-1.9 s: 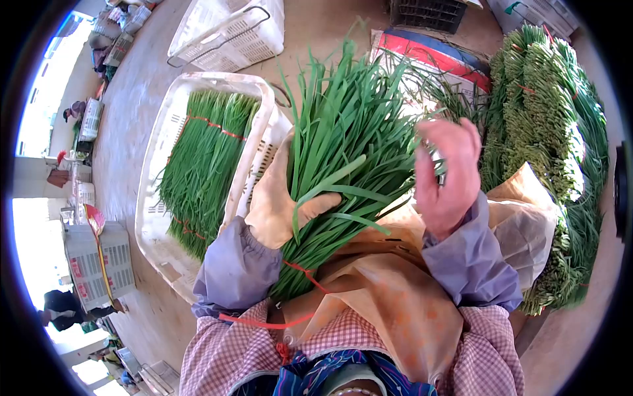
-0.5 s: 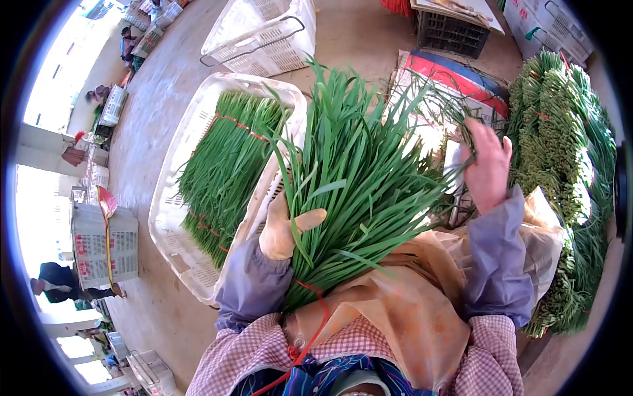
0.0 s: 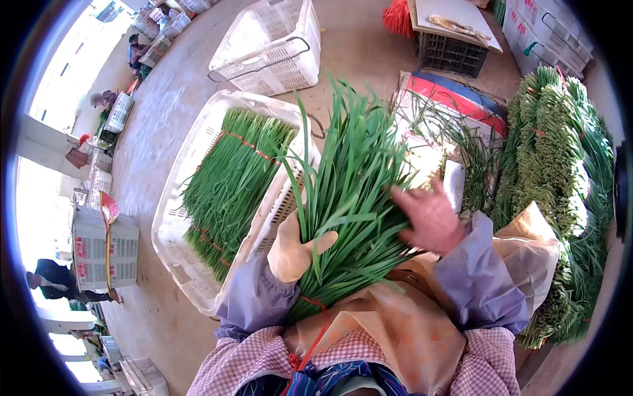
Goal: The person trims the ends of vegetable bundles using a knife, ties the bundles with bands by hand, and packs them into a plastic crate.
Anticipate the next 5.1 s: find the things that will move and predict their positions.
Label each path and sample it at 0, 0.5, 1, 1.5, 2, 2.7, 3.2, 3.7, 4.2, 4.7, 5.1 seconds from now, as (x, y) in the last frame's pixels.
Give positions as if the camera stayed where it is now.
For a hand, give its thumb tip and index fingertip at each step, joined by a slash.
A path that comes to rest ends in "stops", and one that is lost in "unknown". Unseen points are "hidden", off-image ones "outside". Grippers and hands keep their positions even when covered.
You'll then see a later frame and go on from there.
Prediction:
bundle of green chives tied with a red band: (344, 218) (359, 220) (349, 209) (374, 205) (368, 206) (346, 228) (356, 220) (374, 171) (382, 170) (378, 169) (387, 170)
left hand: (334, 234)/(330, 206) (349, 236)/(345, 208) (335, 216)/(331, 182) (295, 237)/(298, 202) (323, 248)/(326, 176) (331, 345)/(366, 315) (354, 263)/(349, 198) (325, 177)/(366, 120) (359, 180)/(395, 129) (359, 180)/(378, 126) (373, 191)/(397, 133)
right hand: (406, 228)/(393, 186) (410, 117)/(417, 122) (397, 240)/(379, 189) (380, 199)/(373, 169) (409, 194)/(402, 178) (380, 242)/(377, 199) (399, 213)/(381, 208) (486, 206)/(483, 201) (416, 181)/(417, 185) (475, 170)/(475, 173) (418, 184)/(422, 196)

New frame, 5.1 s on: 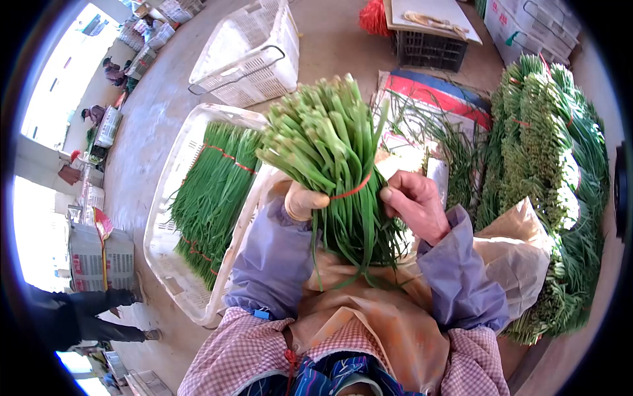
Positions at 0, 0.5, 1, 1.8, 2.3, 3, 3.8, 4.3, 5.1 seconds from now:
bundle of green chives tied with a red band: (344, 180) (370, 171) (393, 181) (388, 189) (373, 166) (371, 182) (352, 184) stops
steel cleaver: (438, 180) (438, 180) (438, 180) (438, 180) (438, 180) (437, 182) (437, 150) (412, 164) (409, 166)
left hand: (327, 204)/(357, 140) (378, 199)/(363, 139) (400, 215)/(390, 148) (393, 221)/(384, 158) (395, 169)/(377, 129) (385, 189)/(383, 160) (393, 185)/(388, 161) (395, 188)/(386, 160) (392, 178)/(390, 169)
right hand: (383, 191)/(388, 203) (374, 222)/(394, 157) (426, 128)/(425, 112) (430, 83)/(426, 103) (367, 203)/(361, 183) (435, 219)/(448, 202) (429, 187)/(431, 180) (420, 199)/(423, 199) (415, 191)/(418, 191)

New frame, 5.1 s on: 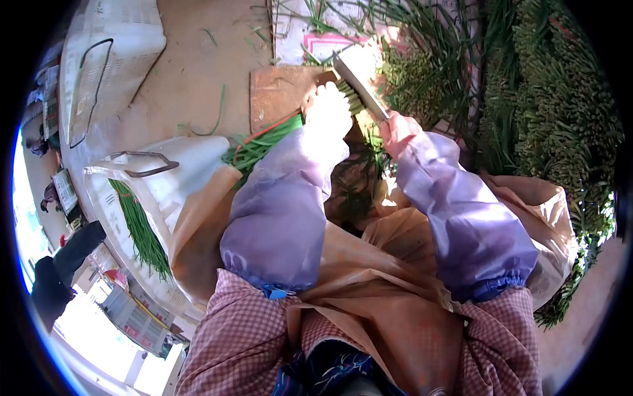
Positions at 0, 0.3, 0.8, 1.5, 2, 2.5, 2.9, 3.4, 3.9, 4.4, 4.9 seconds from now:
bundle of green chives tied with a red band: (279, 137) (275, 135) (307, 119) (265, 355) (272, 382) (286, 372) (254, 361) (221, 339) (235, 333) (246, 303) (252, 308)
steel cleaver: (360, 86) (344, 78) (402, 84) (409, 147) stops
left hand: (339, 107)/(332, 94) (337, 111)/(331, 108) (330, 136)/(296, 94) outside/(221, 370) (298, 385)/(257, 379) (302, 379)/(251, 354) (292, 379)/(207, 331) (257, 365)/(189, 309) (268, 353)/(197, 306) (281, 316)/(198, 283) (287, 321)/(214, 290)
right hand: (380, 119)/(386, 116) (363, 116)/(371, 114) (410, 118)/(419, 109) (318, 333)/(309, 313) outside unknown

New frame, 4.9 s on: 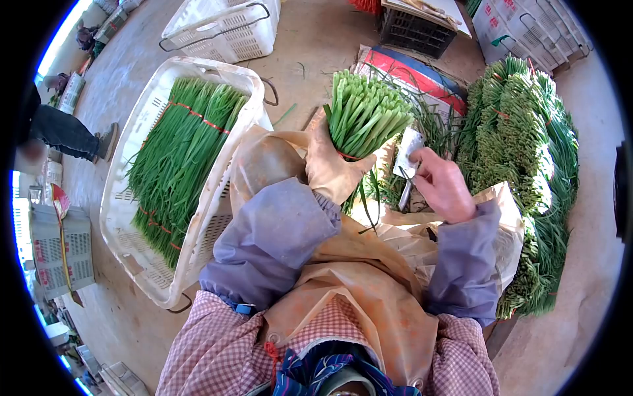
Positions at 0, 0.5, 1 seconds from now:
bundle of green chives tied with a red band: (362, 134) (381, 145) (381, 160)
left hand: (372, 156)/(342, 119) (382, 148)/(344, 106) (347, 129)/(351, 136)
right hand: (409, 178)/(411, 168) (369, 181)/(377, 149) (372, 198)/(375, 161)

